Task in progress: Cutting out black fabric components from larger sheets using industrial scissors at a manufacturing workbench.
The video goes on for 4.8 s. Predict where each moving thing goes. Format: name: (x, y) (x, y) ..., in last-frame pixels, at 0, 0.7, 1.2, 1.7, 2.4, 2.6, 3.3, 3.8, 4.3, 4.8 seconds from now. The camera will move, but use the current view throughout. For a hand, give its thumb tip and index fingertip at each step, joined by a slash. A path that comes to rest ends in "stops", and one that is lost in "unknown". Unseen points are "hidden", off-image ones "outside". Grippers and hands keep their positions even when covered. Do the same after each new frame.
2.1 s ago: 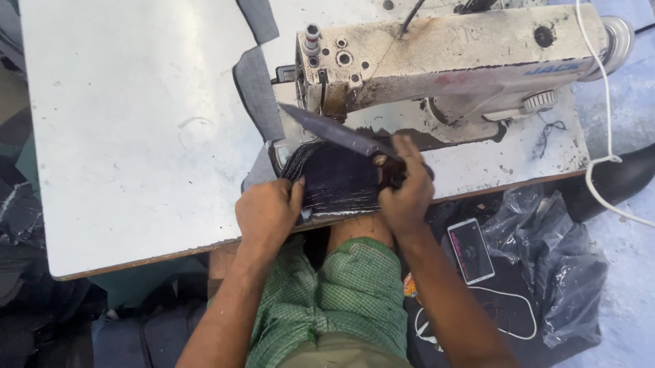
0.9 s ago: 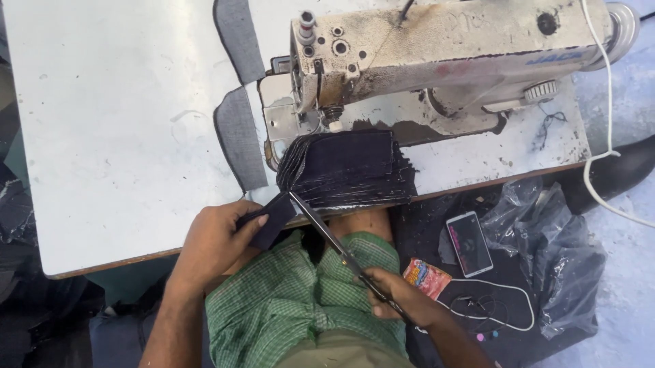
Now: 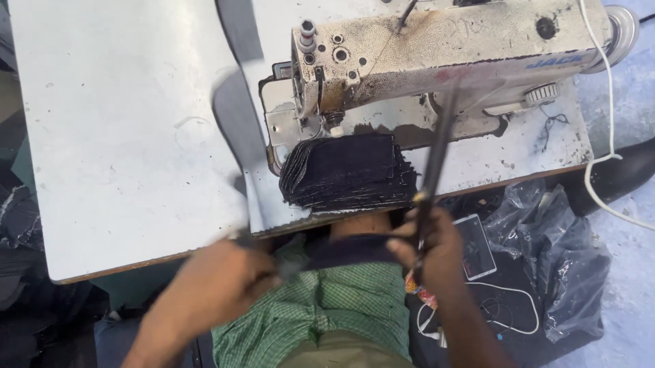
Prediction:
large black tailor scissors: (424, 196) (347, 181) (290, 151) (342, 208) (350, 245) (339, 237) (407, 144) (368, 148) (294, 195) (283, 162)
chain of stitched dark denim pieces: (242, 128) (244, 130) (227, 150) (237, 162) (236, 160) (231, 163) (256, 116) (251, 97) (245, 91) (240, 85)
left hand: (269, 283)/(260, 283) (296, 183)/(284, 199) (261, 235)/(246, 234) (268, 228)/(266, 218) (263, 233)/(259, 229) (260, 265)/(261, 254) (301, 235)/(291, 232) (297, 174)/(281, 194) (281, 171)/(268, 188) (287, 175)/(279, 165)
right hand: (392, 244)/(411, 216) (352, 176)/(369, 160) (309, 174)/(319, 144) (351, 267)/(348, 221) (363, 291)/(353, 259) (351, 287)/(350, 250) (376, 181)/(403, 156) (372, 156)/(391, 133) (332, 177)/(331, 168) (333, 183)/(314, 145)

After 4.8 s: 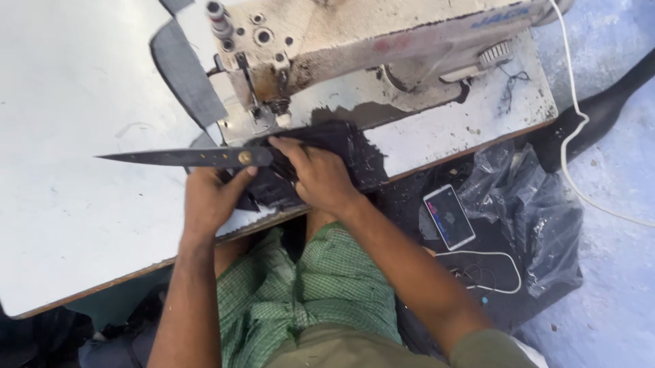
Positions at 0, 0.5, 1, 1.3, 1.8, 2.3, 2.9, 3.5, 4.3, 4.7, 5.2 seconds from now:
large black tailor scissors: (246, 157) (257, 157) (342, 265) (330, 252) (327, 251) (385, 190) (328, 158) (255, 157) (341, 256) (327, 242) (344, 180)
chain of stitched dark denim pieces: (187, 82) (189, 145) (199, 151) (195, 152) (192, 163) (205, 180) (203, 107) (201, 172) (187, 163) (185, 165) (195, 177)
left hand: (253, 170)/(245, 162) (243, 233)/(237, 227) (240, 233)/(241, 223) (238, 236)/(239, 228) (229, 264)/(230, 255) (253, 281)/(245, 270) (260, 184)/(251, 205) (238, 240)/(232, 238) (227, 238)/(230, 228) (229, 261)/(231, 252) (240, 264)/(228, 264)
right hand: (303, 173)/(276, 137) (283, 179)/(281, 144) (368, 315)/(354, 279) (353, 299)/(343, 267) (347, 298)/(343, 266) (352, 252)/(363, 213) (342, 162)/(345, 134) (287, 179)/(282, 144) (370, 306)/(357, 274) (344, 293)/(340, 256) (326, 234)/(339, 198)

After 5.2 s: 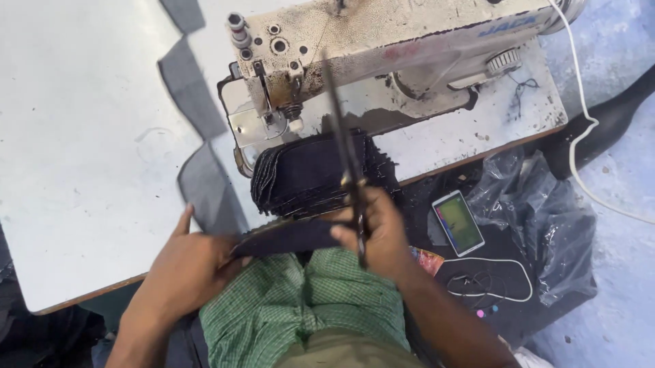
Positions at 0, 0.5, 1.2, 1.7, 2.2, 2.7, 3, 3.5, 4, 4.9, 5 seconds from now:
large black tailor scissors: (352, 182) (360, 124) (301, 180) (267, 156) (266, 156) (270, 160) (304, 206) (343, 250) (351, 262) (363, 165) (377, 143)
chain of stitched dark denim pieces: (208, 179) (215, 101) (215, 102) (213, 98) (205, 166) (203, 164) (203, 157) (205, 156) (203, 160) (191, 118) (210, 116)
left hand: (250, 264)/(239, 264) (282, 179)/(269, 194) (274, 182)/(262, 199) (267, 177)/(258, 196) (246, 238)/(236, 236) (242, 232)/(238, 228) (244, 231)/(244, 229) (243, 228)/(244, 225) (245, 234)/(246, 228) (252, 267)/(238, 265) (273, 243)/(257, 247)
right hand: (334, 235)/(347, 199) (351, 145)/(376, 129) (329, 187)/(330, 163) (316, 174)/(298, 144) (315, 178)/(297, 146) (309, 178)/(299, 146) (318, 245)/(321, 205) (368, 307)/(355, 266) (364, 303)/(352, 271) (347, 203)/(365, 173) (354, 170)/(378, 148)

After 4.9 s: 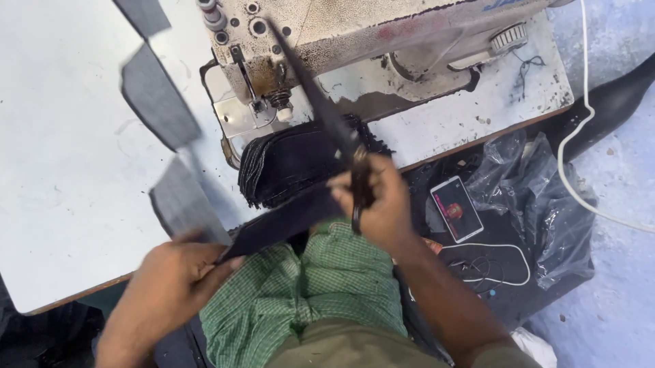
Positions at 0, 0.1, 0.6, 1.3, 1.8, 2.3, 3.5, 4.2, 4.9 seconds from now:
large black tailor scissors: (354, 153) (369, 129) (327, 127) (222, 154) (306, 210) (334, 247) (355, 99) (329, 145) (261, 141)
chain of stitched dark denim pieces: (164, 107) (184, 104) (172, 98) (170, 112) (177, 159) (174, 160) (189, 98) (187, 96) (197, 152)
left hand: (240, 263)/(226, 262) (260, 239)/(245, 243) (250, 170)/(242, 185) (233, 227)/(222, 220) (227, 234)/(225, 230) (224, 238)/(222, 229) (262, 172)/(253, 182) (253, 161)/(240, 153) (240, 228)/(232, 212)
right hand: (338, 193)/(357, 162) (345, 159)/(369, 134) (349, 139)/(356, 111) (290, 165)/(256, 132) (327, 264)/(318, 213) (351, 286)/(343, 262) (344, 125)/(370, 107) (337, 147)/(353, 129) (288, 163)/(289, 128)

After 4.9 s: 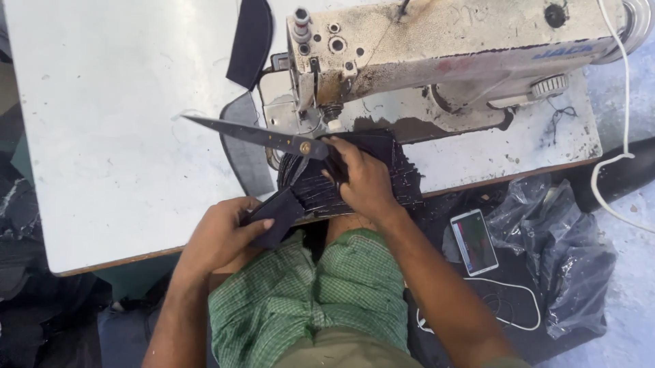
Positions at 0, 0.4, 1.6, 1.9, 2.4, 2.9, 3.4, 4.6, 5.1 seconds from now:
large black tailor scissors: (305, 147) (357, 239) (355, 244) (344, 214) (392, 217) (458, 163) (384, 158) (361, 266) (358, 267)
chain of stitched dark denim pieces: (246, 148) (244, 142) (239, 144) (260, 134) (269, 144) (269, 124) (270, 109) (245, 117) (232, 118)
left hand: (273, 224)/(266, 209) (267, 222)/(271, 212) (256, 251)/(260, 246) (299, 266)/(305, 256) (307, 249)/(308, 189) (313, 241)/(300, 246) (305, 166)/(294, 187) (272, 204)/(272, 200) (251, 220)/(254, 211)
right hand: (326, 171)/(333, 139) (377, 300)/(365, 255) (370, 297)/(372, 261) (332, 263)/(343, 223) (368, 273)/(378, 226) (419, 197)/(449, 173) (376, 169)/(400, 149) (382, 321)/(369, 285) (362, 311)/(357, 276)

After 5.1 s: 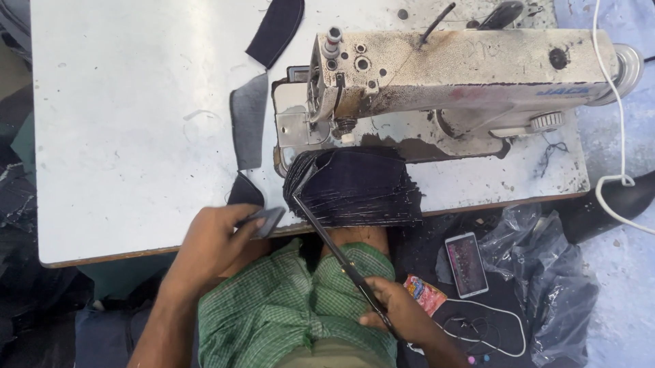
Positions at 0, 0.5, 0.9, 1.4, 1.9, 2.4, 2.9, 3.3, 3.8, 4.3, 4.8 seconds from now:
large black tailor scissors: (356, 278) (297, 221) (304, 277) (413, 131) (322, 171) (310, 156) (359, 262) (347, 260) (346, 219) (456, 154) (371, 175)
chain of stitched dark denim pieces: (249, 123) (266, 149) (246, 150) (276, 144) (281, 117) (265, 129) (251, 149) (249, 152) (278, 150) (259, 150) (255, 146)
left hand: (258, 223)/(261, 215) (262, 321)/(285, 289) (253, 237)/(251, 221) (318, 197)/(311, 203) (314, 180)/(294, 200) (283, 233)/(268, 234) (271, 223)/(273, 217) (268, 226)/(270, 218) (304, 280)/(308, 270) (318, 212)/(312, 219) (310, 187)/(293, 210)
right hand: (358, 322)/(354, 287) (290, 278)/(299, 244) (311, 313)/(318, 277) (407, 168)/(438, 145) (361, 186)/(350, 154) (331, 178)/(339, 146) (374, 317)/(366, 277) (361, 310)/(354, 280) (331, 276)/(343, 234) (413, 177)/(446, 162) (384, 182)/(393, 152)

